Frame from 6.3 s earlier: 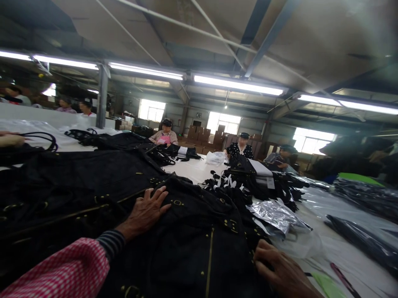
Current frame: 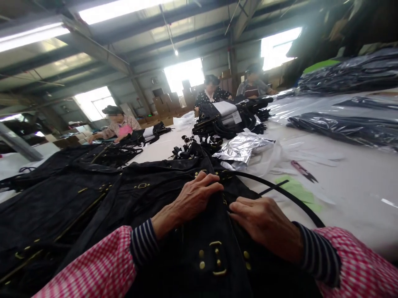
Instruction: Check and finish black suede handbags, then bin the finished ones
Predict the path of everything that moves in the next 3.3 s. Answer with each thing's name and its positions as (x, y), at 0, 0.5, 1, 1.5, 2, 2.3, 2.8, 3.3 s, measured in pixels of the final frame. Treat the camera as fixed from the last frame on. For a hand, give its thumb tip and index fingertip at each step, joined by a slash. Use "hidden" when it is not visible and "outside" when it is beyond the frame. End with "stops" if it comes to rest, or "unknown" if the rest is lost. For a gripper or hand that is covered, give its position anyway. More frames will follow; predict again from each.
black suede handbag with gold buckles: (177, 236) (180, 231) (167, 215) (166, 204) (170, 209) (169, 212) (168, 223) (165, 233)
left hand: (212, 191)/(224, 191) (208, 190)/(216, 191) (220, 218)/(225, 224) (207, 206)/(217, 211) (195, 183)/(194, 193) (189, 177)/(186, 190) (196, 178)/(198, 174) (198, 203)/(202, 192)
right hand: (232, 213)/(238, 222) (230, 199)/(228, 196) (222, 183)/(218, 187) (211, 164)/(210, 164) (218, 190)/(205, 189) (217, 197)/(206, 197) (201, 213)/(189, 203) unknown

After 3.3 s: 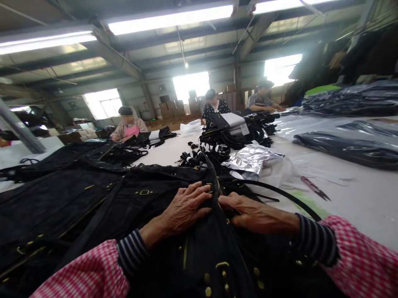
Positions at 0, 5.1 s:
black suede handbag with gold buckles: (53, 211) (170, 258)

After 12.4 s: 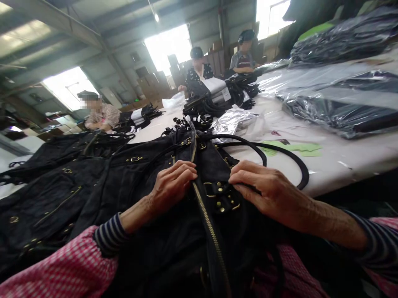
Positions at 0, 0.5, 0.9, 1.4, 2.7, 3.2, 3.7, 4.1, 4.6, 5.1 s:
black suede handbag with gold buckles: (159, 219) (155, 222) (151, 233) (162, 199) (166, 193) (169, 190) (165, 192) (164, 197) (158, 204) (152, 207)
left hand: (195, 179)/(198, 181) (193, 180)/(192, 182) (194, 180)/(194, 181) (192, 179)/(197, 181) (185, 149)/(192, 139) (197, 171)/(204, 168) (188, 162)/(186, 170) (193, 161)/(184, 165) (173, 178)/(178, 179) (170, 174)/(158, 176)
right hand: (236, 184)/(230, 188) (221, 207)/(212, 200) (226, 280)/(219, 273) (204, 139)/(201, 137) (255, 219)/(243, 216) (205, 152)/(201, 154) (197, 159)/(195, 160) (197, 163)/(198, 166) (187, 158)/(189, 161) (182, 155)/(187, 158)

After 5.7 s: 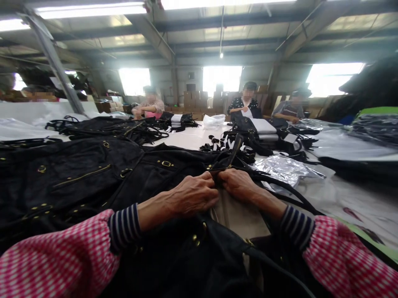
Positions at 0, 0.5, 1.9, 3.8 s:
black suede handbag with gold buckles: (180, 232) (182, 235) (201, 202) hidden
left hand: (217, 200)/(209, 202) (217, 199)/(209, 200) (225, 197)/(220, 196) unknown
right hand: (225, 180)/(222, 183) (219, 182)/(221, 183) (226, 194)/(225, 194) outside

